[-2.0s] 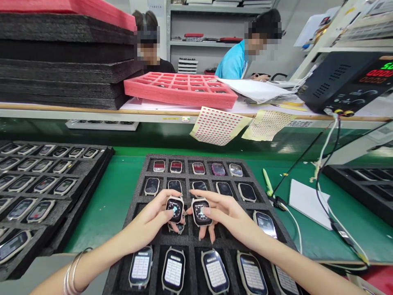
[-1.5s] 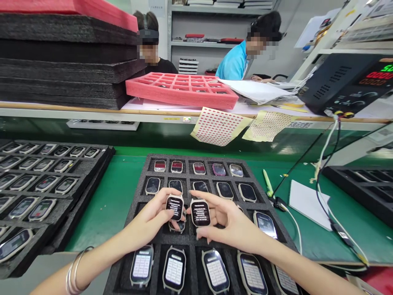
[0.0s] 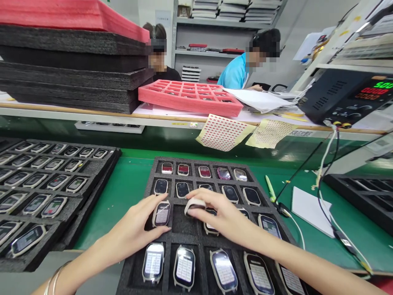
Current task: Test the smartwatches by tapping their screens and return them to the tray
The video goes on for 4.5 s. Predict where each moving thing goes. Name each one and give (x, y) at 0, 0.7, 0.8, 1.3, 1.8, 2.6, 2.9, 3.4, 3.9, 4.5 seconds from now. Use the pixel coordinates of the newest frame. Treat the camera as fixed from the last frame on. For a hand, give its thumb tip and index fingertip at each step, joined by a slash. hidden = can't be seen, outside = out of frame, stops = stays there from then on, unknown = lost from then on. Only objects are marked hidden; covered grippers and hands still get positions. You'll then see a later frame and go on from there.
silver square smartwatch: (195, 206) (196, 192) (197, 190) (202, 168) (203, 171) (199, 173) (202, 177) (205, 179) stops
silver square smartwatch: (161, 187) (164, 187) (166, 184) (182, 165) (180, 167) (178, 174) (180, 177) (182, 177) (183, 179) (180, 176)
left hand: (168, 226)/(171, 196) (170, 186)/(167, 187) (171, 179)/(171, 183) (193, 164)/(192, 155) (188, 168)/(185, 153) (186, 176)/(188, 163) (188, 179)/(190, 166) (189, 181)/(192, 166) (190, 181)/(192, 167) (191, 179)/(190, 165)
right hand: (190, 210)/(189, 211) (197, 190)/(188, 173) (200, 187)/(189, 171) (208, 163)/(193, 154) (208, 165)/(196, 158) (203, 169)/(193, 157) (206, 173)/(195, 161) (207, 177)/(196, 165) (208, 178)/(196, 166) (211, 174)/(197, 164)

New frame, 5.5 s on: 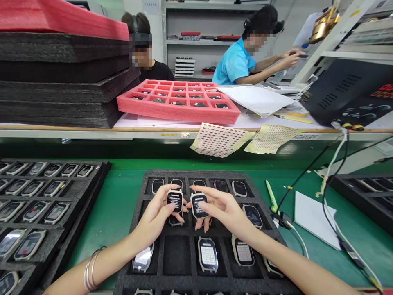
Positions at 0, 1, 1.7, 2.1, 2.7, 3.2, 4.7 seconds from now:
silver square smartwatch: (200, 205) (178, 252) stops
silver square smartwatch: (174, 202) (152, 207) (163, 200) (166, 203) (167, 209) (167, 213) (165, 212)
silver square smartwatch: hidden (201, 214) (206, 198) (195, 203) (195, 209) (195, 214) (199, 214)
left hand: (176, 200)/(180, 187) (155, 202)/(157, 192) (172, 203)/(170, 186) (179, 207)/(176, 189) (177, 211)/(177, 196) (174, 216)/(179, 200) (174, 216)/(176, 201)
right hand: (198, 203)/(190, 185) (199, 214)/(197, 211) (193, 193)/(196, 193) (197, 208)/(186, 185) (199, 210)/(184, 191) (198, 219)/(184, 199) (203, 221)/(187, 198)

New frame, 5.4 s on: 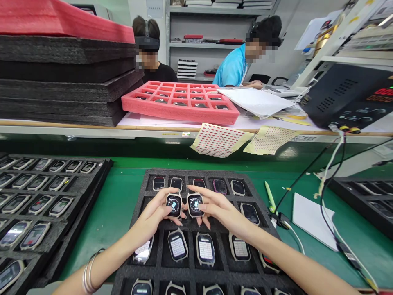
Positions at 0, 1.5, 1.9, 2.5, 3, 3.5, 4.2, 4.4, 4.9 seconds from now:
silver square smartwatch: (174, 205) (168, 207) (164, 206) (184, 197) (181, 198) (183, 204) stops
silver square smartwatch: (195, 205) (201, 213) stops
silver square smartwatch: hidden (227, 212) (222, 210) (216, 185) (213, 193) (214, 203) stops
left hand: (173, 205)/(180, 190) (173, 204)/(175, 194) (173, 214)/(173, 192) (195, 200)/(195, 183) (192, 201)/(191, 185) (190, 209)/(195, 195) (191, 210)/(197, 196) (190, 209)/(196, 194) (189, 208)/(194, 195)
right hand: (197, 203)/(187, 185) (225, 205)/(219, 199) (221, 216)/(218, 203) (218, 183)/(213, 178) (218, 194)/(205, 176) (223, 204)/(204, 188) stops

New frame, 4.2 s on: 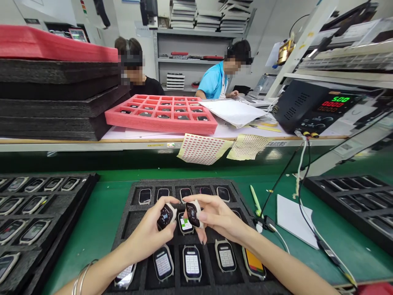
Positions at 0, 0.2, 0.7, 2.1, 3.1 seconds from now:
silver square smartwatch: (166, 216) (165, 215) (164, 215) (170, 209) (172, 213)
silver square smartwatch: (193, 213) (193, 213) (194, 211) (194, 206) (213, 216)
left hand: (174, 220)/(180, 205) (173, 219)/(178, 203) (171, 218)/(177, 204) (170, 208)/(177, 195) (177, 208)/(177, 198)
right hand: (198, 213)/(183, 199) (198, 212)/(184, 200) (198, 211)/(184, 197) (196, 204)/(186, 185) (215, 223)/(206, 205)

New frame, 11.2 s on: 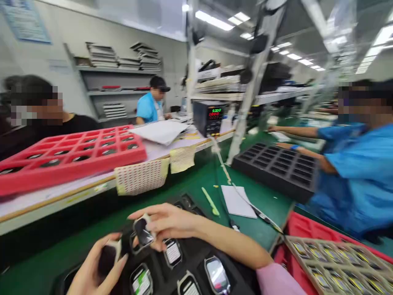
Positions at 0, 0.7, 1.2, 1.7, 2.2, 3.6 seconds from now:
silver square smartwatch: (109, 258) (116, 234) (117, 234) (116, 241) (115, 242) (114, 235)
silver square smartwatch: (144, 231) (129, 216) (134, 214) (132, 224) (134, 226) (141, 219)
left hand: (125, 249)/(120, 232) (125, 229)/(124, 212) (124, 233)/(123, 216) (125, 242)/(127, 223) (125, 242)/(128, 223) (114, 240)/(119, 219)
right hand: (150, 230)/(129, 218) (134, 209)/(125, 200) (136, 214)/(127, 203) (135, 220)/(124, 212) (137, 222)/(126, 213) (140, 218)/(131, 203)

